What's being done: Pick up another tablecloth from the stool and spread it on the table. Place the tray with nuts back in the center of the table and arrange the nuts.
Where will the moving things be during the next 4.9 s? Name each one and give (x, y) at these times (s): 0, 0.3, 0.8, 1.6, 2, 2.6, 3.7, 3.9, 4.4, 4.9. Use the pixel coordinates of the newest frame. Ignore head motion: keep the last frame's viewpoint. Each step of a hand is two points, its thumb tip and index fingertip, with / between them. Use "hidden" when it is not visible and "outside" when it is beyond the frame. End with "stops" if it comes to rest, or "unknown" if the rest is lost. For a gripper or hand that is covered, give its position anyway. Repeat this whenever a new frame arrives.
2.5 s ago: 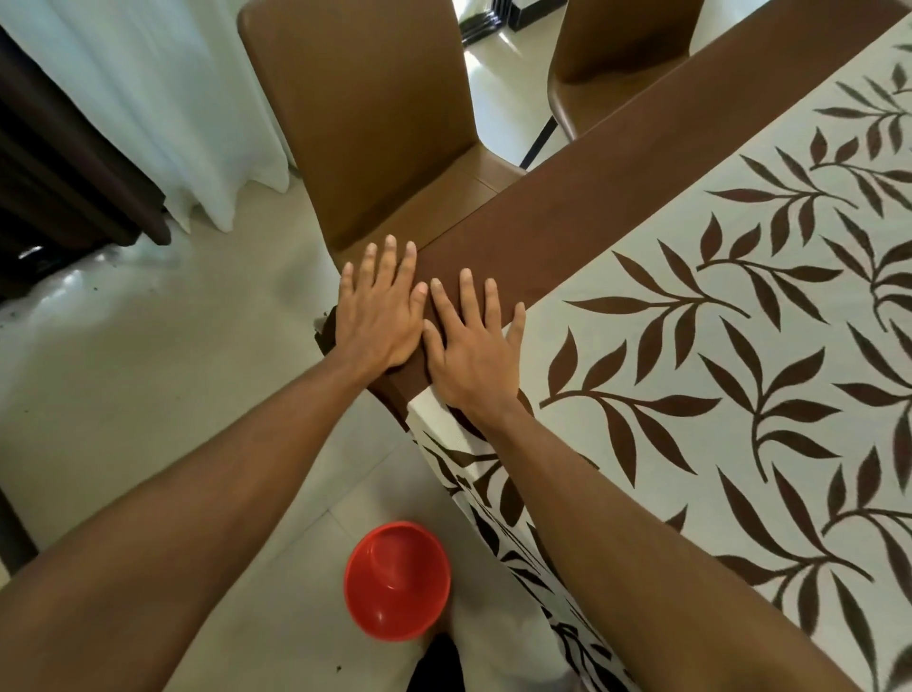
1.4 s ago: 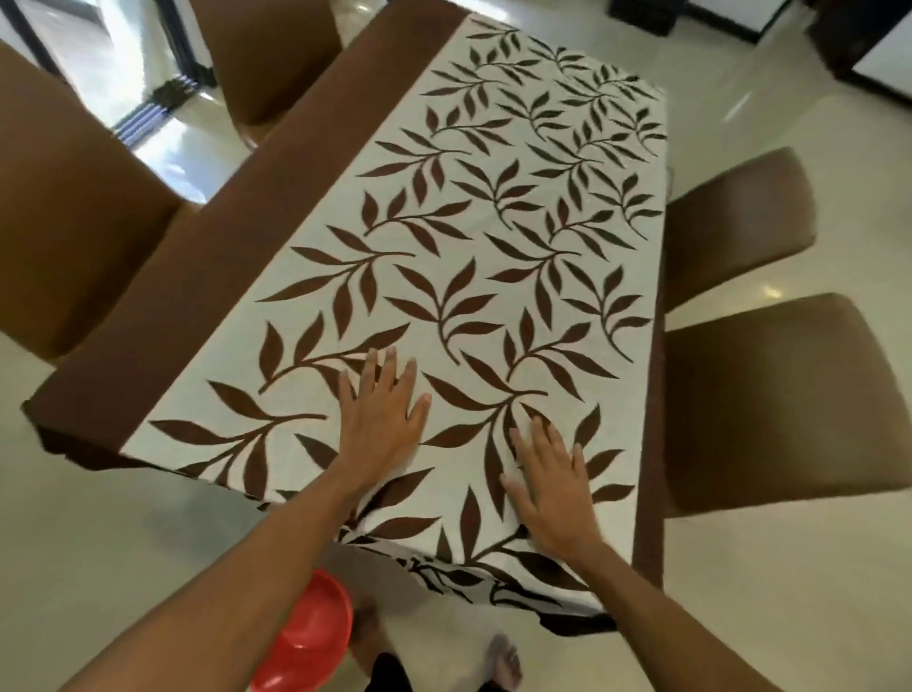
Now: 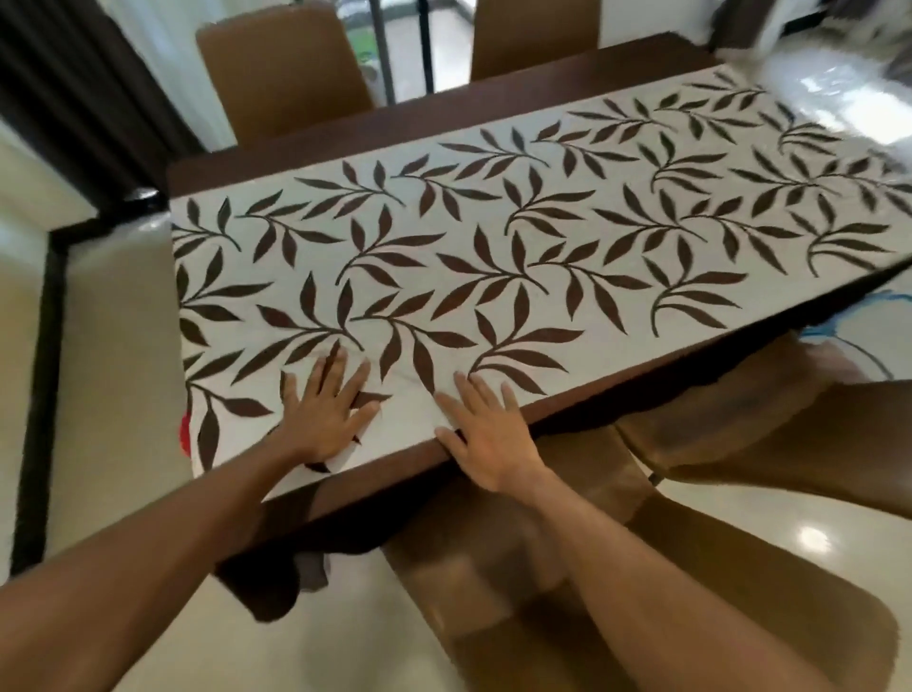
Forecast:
ornate silver tray: hidden hidden hidden (881, 168) (881, 168) (900, 158) outside outside outside (865, 164)
left hand: (372, 400)/(363, 359) (404, 401)/(375, 368) (471, 465)/(439, 471) (785, 302)/(765, 280) (878, 257)/(854, 244) outside outside outside outside (754, 219)/(740, 218)
right hand: (441, 426)/(440, 388) (569, 389)/(566, 354) (633, 408)/(600, 380) (875, 274)/(846, 255) outside/(908, 224) outside outside outside outside (854, 133)/(843, 135)

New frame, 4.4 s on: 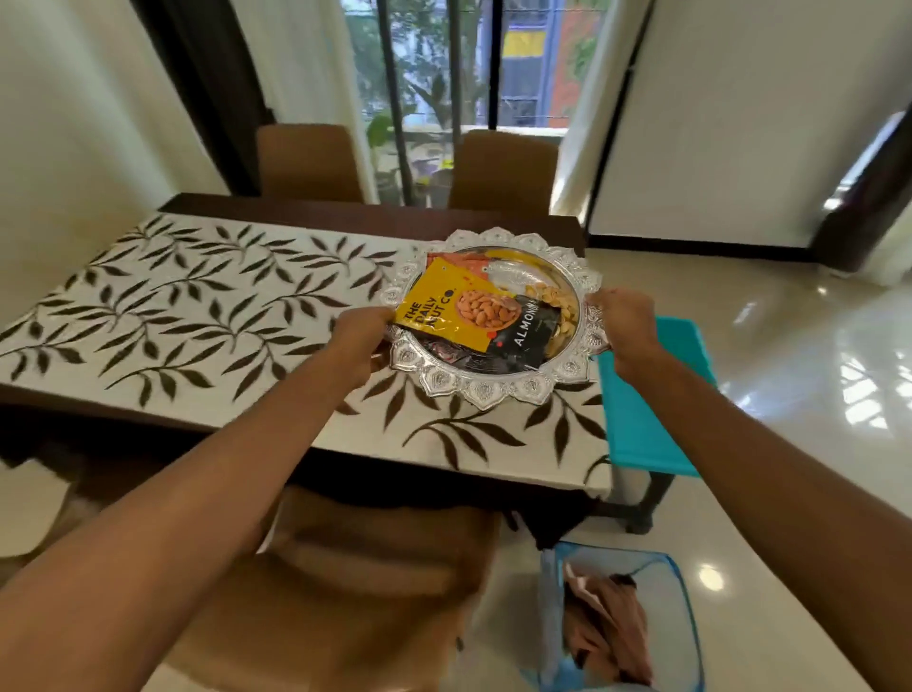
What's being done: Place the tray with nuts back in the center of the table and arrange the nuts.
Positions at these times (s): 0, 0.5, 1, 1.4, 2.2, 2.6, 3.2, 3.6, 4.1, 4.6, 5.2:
ornate silver tray: (493, 317) (203, 320) (207, 258) (249, 222) (230, 218) (222, 217) stops
yellow and black almond packet: (477, 311) (477, 311) (477, 311) (477, 311) (477, 311) (258, 230) (267, 170) (302, 214) (280, 222) (252, 205) (199, 168)
red-orange snack packet: (463, 264) (463, 264) (463, 264) (463, 264) (463, 264) (463, 264) (463, 264) (267, 210) hidden hidden hidden
left hand: (405, 319)/(406, 320) (125, 320)/(135, 319) (165, 268)/(165, 270) (222, 228)/(223, 229) (229, 233)/(232, 235) (228, 238)/(232, 236) (223, 206)/(229, 204) (270, 212)/(263, 215) (291, 229)/(275, 227) (262, 213)/(259, 206) (232, 184)/(221, 178)
right hand: (586, 300)/(583, 304) (320, 314)/(322, 314) (318, 259)/(314, 258) (348, 240)/(338, 236) (314, 233)/(334, 217) (266, 265)/(271, 230) (277, 171)/(274, 179) (308, 218)/(306, 215) (298, 231)/(302, 227) (281, 214)/(281, 216) (279, 247)/(287, 243)

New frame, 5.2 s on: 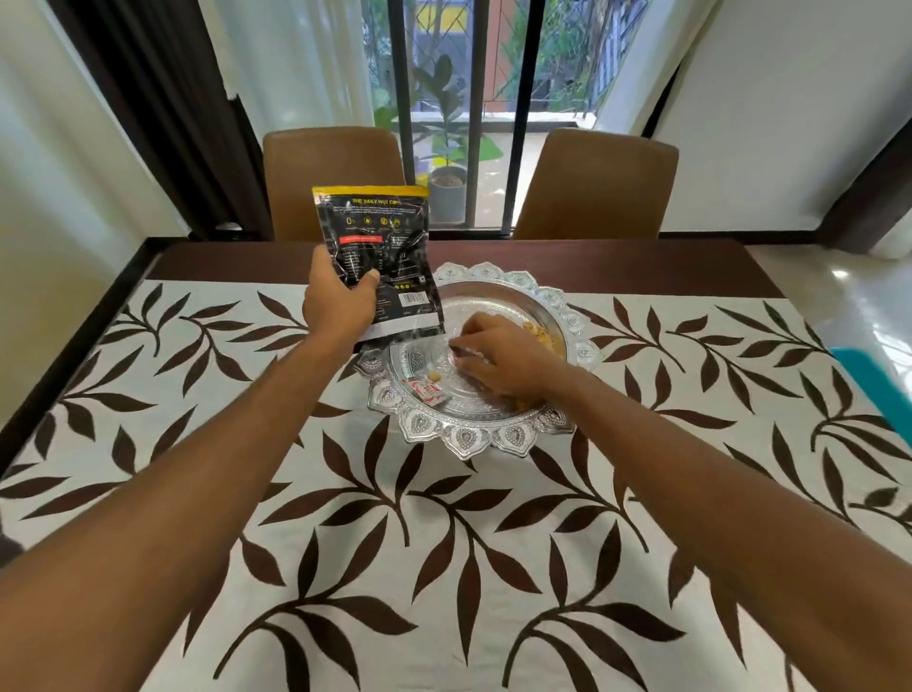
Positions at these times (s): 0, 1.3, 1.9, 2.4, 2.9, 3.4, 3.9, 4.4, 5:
yellow and black almond packet: (380, 265) (440, 300) (466, 327) (473, 325) (474, 323) (473, 326) (476, 325) (478, 327) (466, 341)
handful of loose nuts: (539, 337) (506, 391) (513, 403) (515, 402) (508, 403) (501, 407) (490, 407) (480, 407) hidden
left hand: (374, 266)/(348, 255) (432, 300)/(411, 283) (464, 323)/(471, 293) (485, 374)/(478, 328) (478, 368)/(475, 321) (480, 368)/(476, 322) (480, 366)/(476, 321) (482, 366)/(476, 323) (535, 416)/(527, 383)
right hand: (458, 359)/(454, 345) (504, 375)/(504, 369) (514, 380)/(508, 379) (514, 371)/(514, 374) (502, 384)/(482, 385) (495, 389)/(497, 377) (470, 408)/(484, 417) (468, 385)/(487, 404) (515, 315)/(534, 356)

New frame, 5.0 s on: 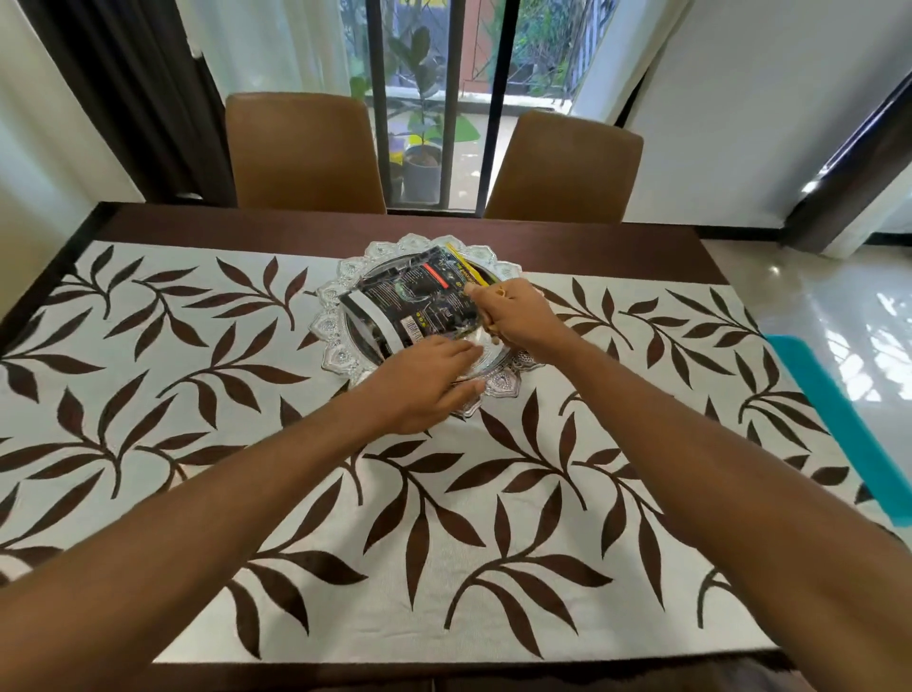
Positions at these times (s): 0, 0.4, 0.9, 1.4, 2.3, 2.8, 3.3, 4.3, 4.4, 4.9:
yellow and black almond packet: (413, 300) (423, 303) (424, 303) (429, 291) (429, 291) (429, 291) (429, 291) (425, 283) (426, 282) (423, 296)
handful of loose nuts: hidden hidden hidden (504, 302) (479, 322) (467, 332) (501, 303) hidden hidden hidden
left hand: (482, 378)/(479, 350) (481, 387)/(459, 396) (441, 385)/(453, 376) (436, 343)/(446, 331) (486, 323)/(501, 312) (453, 313)/(472, 298) (433, 340)/(444, 332) (434, 349)/(451, 334) (446, 350)/(454, 342) (473, 366)/(469, 358)
right hand: (469, 283)/(486, 323) (466, 286)/(481, 324) (470, 286)/(484, 322) (498, 282)/(505, 302) (483, 322)/(469, 311) (473, 309)/(458, 307) (495, 282)/(499, 300) (492, 274)/(487, 312) stops

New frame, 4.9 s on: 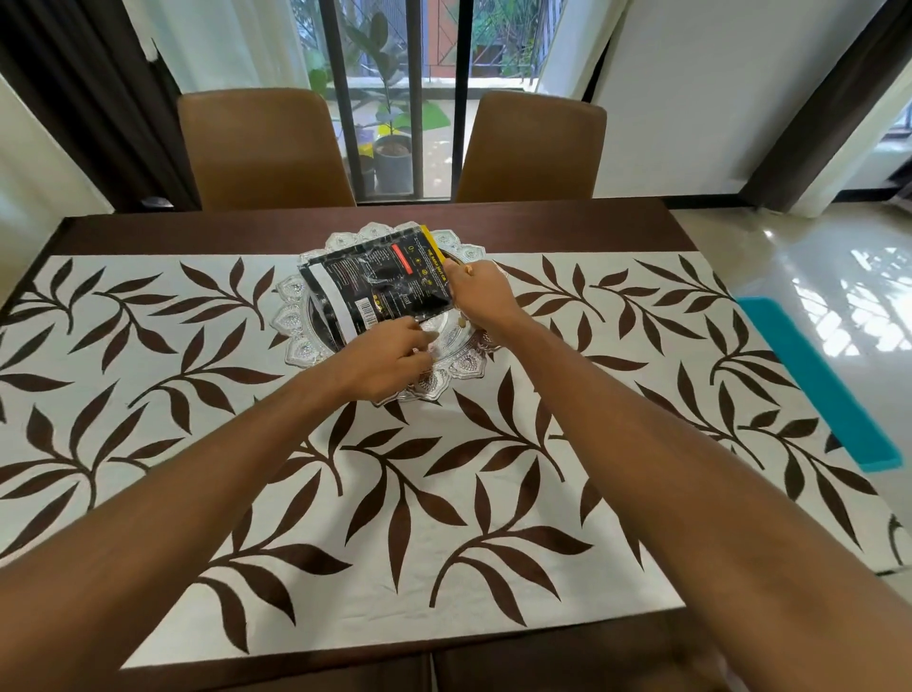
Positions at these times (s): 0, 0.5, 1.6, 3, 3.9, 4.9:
handful of loose nuts: hidden hidden (504, 388) (527, 382) (521, 392) hidden
left hand: (437, 349)/(435, 342) (448, 364)/(448, 355) (511, 356)/(522, 346) (502, 349)/(479, 335) (500, 342)/(489, 331) (527, 394)/(535, 376)
right hand: (450, 258)/(452, 294) (451, 263)/(452, 299) (494, 362)/(488, 375) (514, 354)/(520, 374) (515, 366)/(514, 384) (506, 374)/(498, 383)

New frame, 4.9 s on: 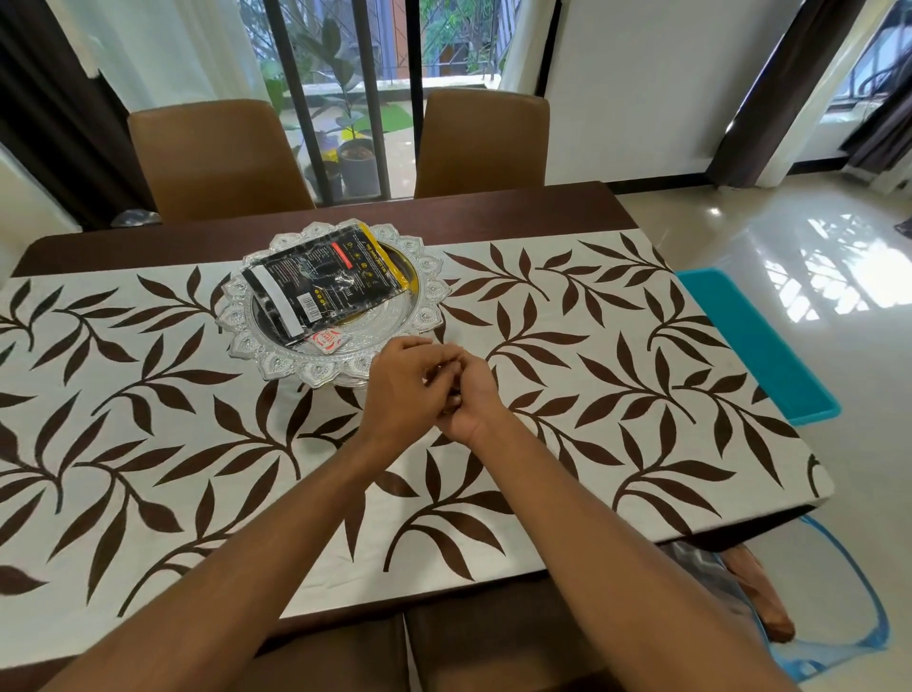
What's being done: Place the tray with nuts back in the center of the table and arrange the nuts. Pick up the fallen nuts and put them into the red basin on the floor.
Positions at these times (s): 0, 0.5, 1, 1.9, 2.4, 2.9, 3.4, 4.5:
left hand: (452, 366)/(459, 349) (469, 369)/(467, 386) (447, 353)/(436, 398) outside outside outside outside (27, 481)/(42, 473)
right hand: (439, 352)/(429, 359) (425, 368)/(412, 390) (422, 390)/(417, 402) outside outside outside outside (83, 484)/(92, 495)

